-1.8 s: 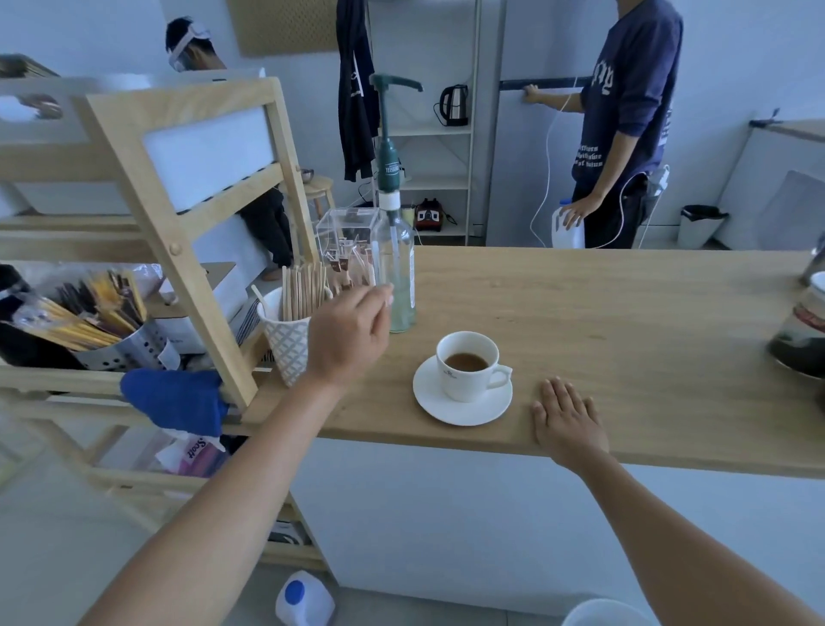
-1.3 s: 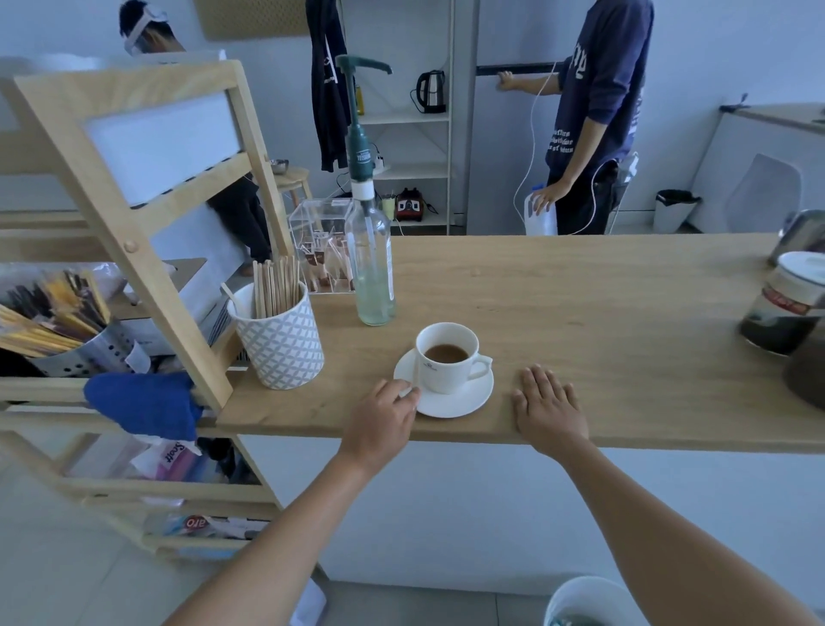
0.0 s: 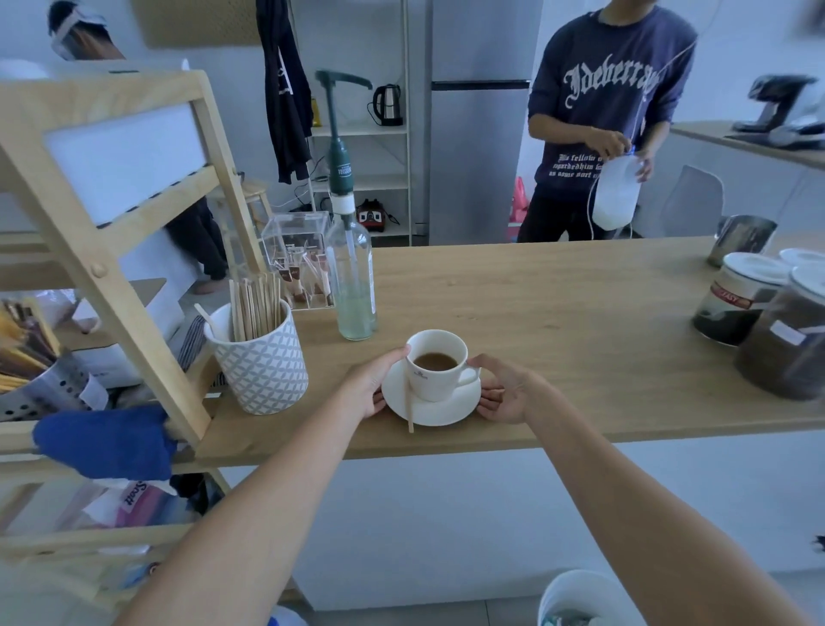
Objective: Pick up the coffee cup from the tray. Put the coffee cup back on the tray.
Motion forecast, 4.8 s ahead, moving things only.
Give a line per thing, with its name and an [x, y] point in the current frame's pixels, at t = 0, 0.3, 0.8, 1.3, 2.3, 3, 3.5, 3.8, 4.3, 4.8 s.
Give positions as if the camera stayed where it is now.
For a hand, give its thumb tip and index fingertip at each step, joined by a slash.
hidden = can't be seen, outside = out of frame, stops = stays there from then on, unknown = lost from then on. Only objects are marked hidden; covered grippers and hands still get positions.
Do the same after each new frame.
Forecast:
white coffee cup: [436, 365] [432, 337] [436, 303] [435, 308] [431, 299] [412, 198] [404, 153] [394, 141] [387, 136] [386, 151]
white saucer: [431, 394] [423, 363] [436, 322] [441, 322] [440, 313] stops
left hand: [416, 348]/[402, 368] [410, 318]/[399, 339] [417, 288]/[409, 304] [419, 293]/[412, 306] [394, 263]/[411, 291] [365, 139]/[396, 190] outside/[306, 25] outside [358, 58]/[345, 59] [354, 87]/[341, 89]
right hand: [461, 365]/[465, 383] [456, 336]/[460, 356] [458, 297]/[462, 317] [457, 303]/[459, 324] [459, 292]/[461, 301] [445, 180]/[450, 196] [436, 131]/[439, 151] [427, 122]/[429, 139] [420, 116]/[423, 133] [416, 132]/[423, 147]

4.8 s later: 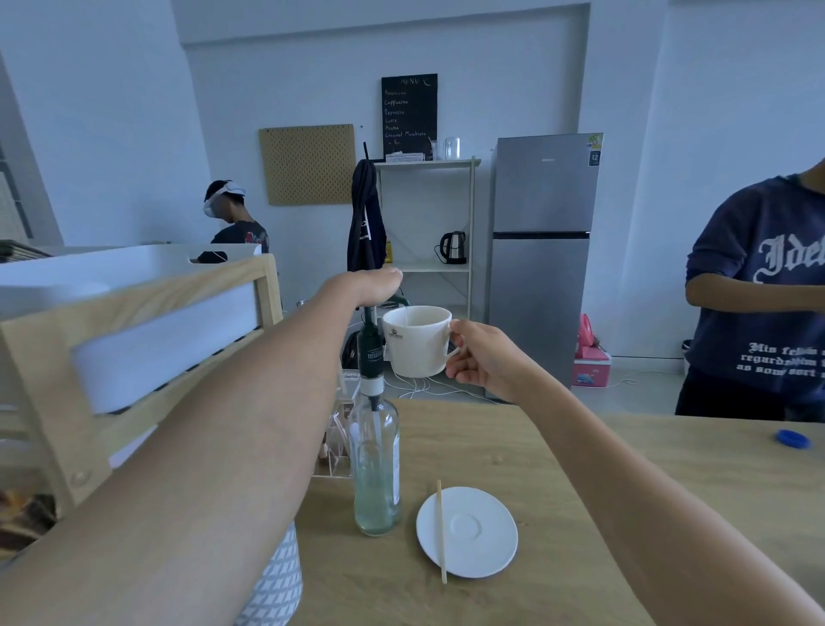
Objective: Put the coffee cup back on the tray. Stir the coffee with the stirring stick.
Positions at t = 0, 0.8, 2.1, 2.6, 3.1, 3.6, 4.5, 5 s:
white coffee cup: [418, 341] [415, 340] [471, 428] [473, 487] [470, 502] stops
wooden stirring stick: [441, 532] [441, 532] [441, 532] [441, 532] [441, 532] [441, 532] [460, 500] [478, 472]
left hand: [396, 274]/[387, 271] [388, 224]/[366, 240] [412, 378]/[446, 434] [423, 445]/[457, 487] [422, 455]/[446, 493] [416, 538]/[409, 537] [420, 564]/[405, 531] [422, 562]/[406, 529]
right hand: [450, 324]/[457, 341] [452, 326]/[458, 343] [509, 421]/[516, 442] [505, 490]/[514, 508] [502, 509]/[506, 525] [481, 539]/[478, 528] [475, 477]/[466, 473] [505, 423]/[501, 429]

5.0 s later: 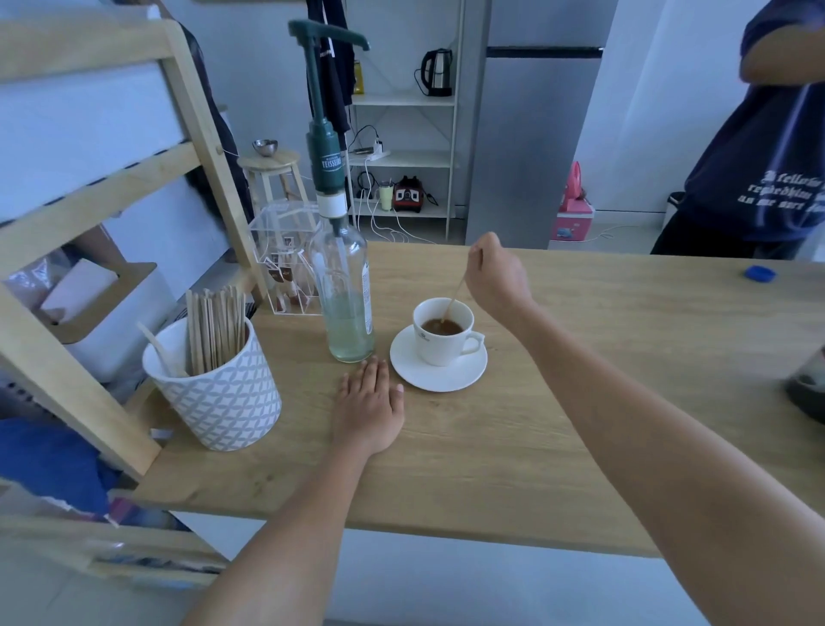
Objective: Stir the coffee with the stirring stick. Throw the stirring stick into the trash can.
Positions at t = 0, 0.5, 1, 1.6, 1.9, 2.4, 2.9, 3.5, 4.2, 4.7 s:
wooden stirring stick: [452, 299] [438, 305] [448, 312] [437, 293] [455, 300] [499, 309] [515, 319] [705, 473] outside hidden
left hand: [395, 382]/[380, 357] [396, 382]/[380, 357] [395, 381]/[381, 356] [395, 381]/[379, 356] [396, 382]/[380, 357] [395, 381]/[380, 356] [396, 376]/[380, 353] [535, 448]/[519, 401] [632, 582]/[605, 511] [625, 591]/[607, 517]
right hand: [484, 249]/[479, 257] [465, 251]/[458, 260] [464, 253]/[458, 263] [456, 249]/[448, 257] [474, 243]/[468, 253] [537, 317]/[532, 310] [559, 331]/[551, 322] [819, 533]/[810, 526] outside outside

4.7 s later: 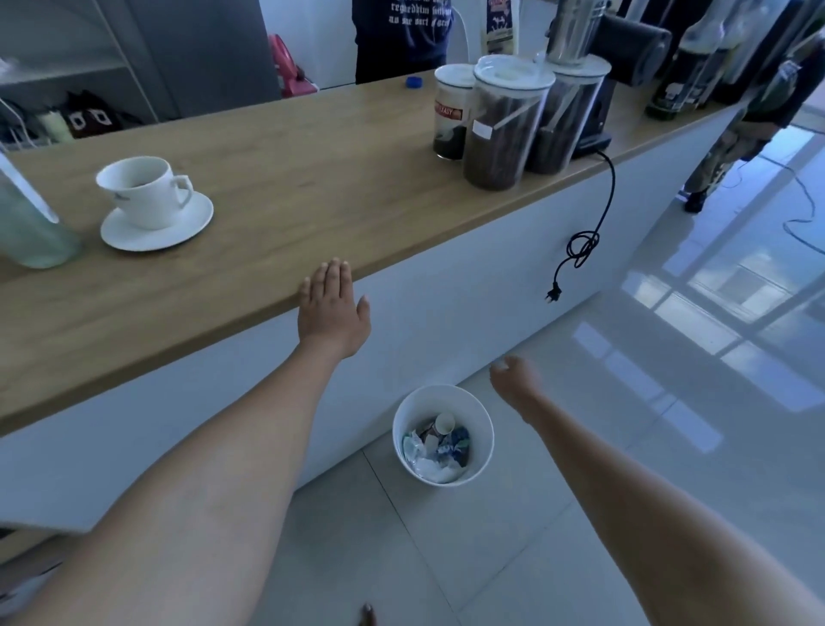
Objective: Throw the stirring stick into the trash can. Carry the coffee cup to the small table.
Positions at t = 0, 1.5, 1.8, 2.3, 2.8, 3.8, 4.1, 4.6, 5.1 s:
white coffee cup: [142, 192] [142, 192] [142, 192] [144, 188] [153, 179] [491, 241] [695, 306] outside outside
white saucer: [157, 223] [157, 223] [157, 223] [161, 222] [169, 215] [477, 278] [657, 341] outside outside
left hand: [361, 294]/[338, 262] [95, 201]/[54, 216] [79, 156]/[85, 218] [112, 157]/[121, 201] [129, 165]/[120, 199] [484, 216]/[454, 256] [705, 276]/[631, 304] outside outside
right hand: [494, 367]/[503, 356] [193, 176]/[208, 205] [177, 170]/[208, 198] [173, 181]/[198, 200] [186, 176]/[204, 196] [520, 251]/[516, 277] [742, 329]/[725, 359] outside outside

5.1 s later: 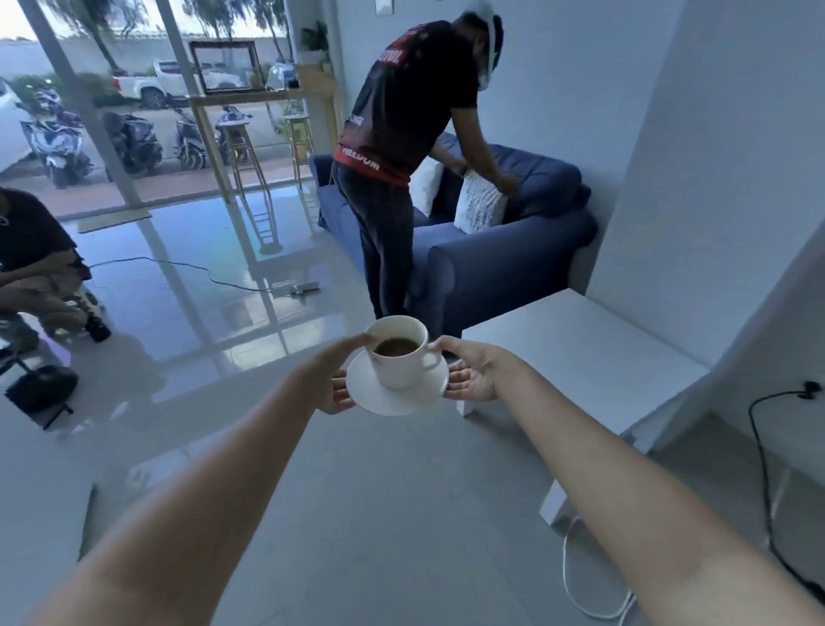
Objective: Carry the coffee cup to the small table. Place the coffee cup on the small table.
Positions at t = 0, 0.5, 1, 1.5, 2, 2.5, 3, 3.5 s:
white coffee cup: [397, 351] [465, 294] [528, 267] [582, 263] [611, 269] [605, 288] [600, 329] [597, 340]
white saucer: [397, 383] [460, 323] [521, 294] [571, 289] [598, 293] [594, 308] [589, 345] [586, 355]
left hand: [383, 338]/[367, 372] [457, 282]/[439, 307] [523, 255]/[502, 277] [577, 251]/[556, 268] [604, 257]/[587, 272] [598, 280]/[589, 286] [594, 322]/[588, 326] [590, 333]/[581, 341]
right hand: [423, 352]/[433, 372] [483, 294]/[489, 318] [545, 268]/[548, 290] [598, 267]/[598, 283] [622, 275]/[622, 287] [616, 298]/[618, 299] [609, 339]/[611, 340] [606, 348]/[608, 346]

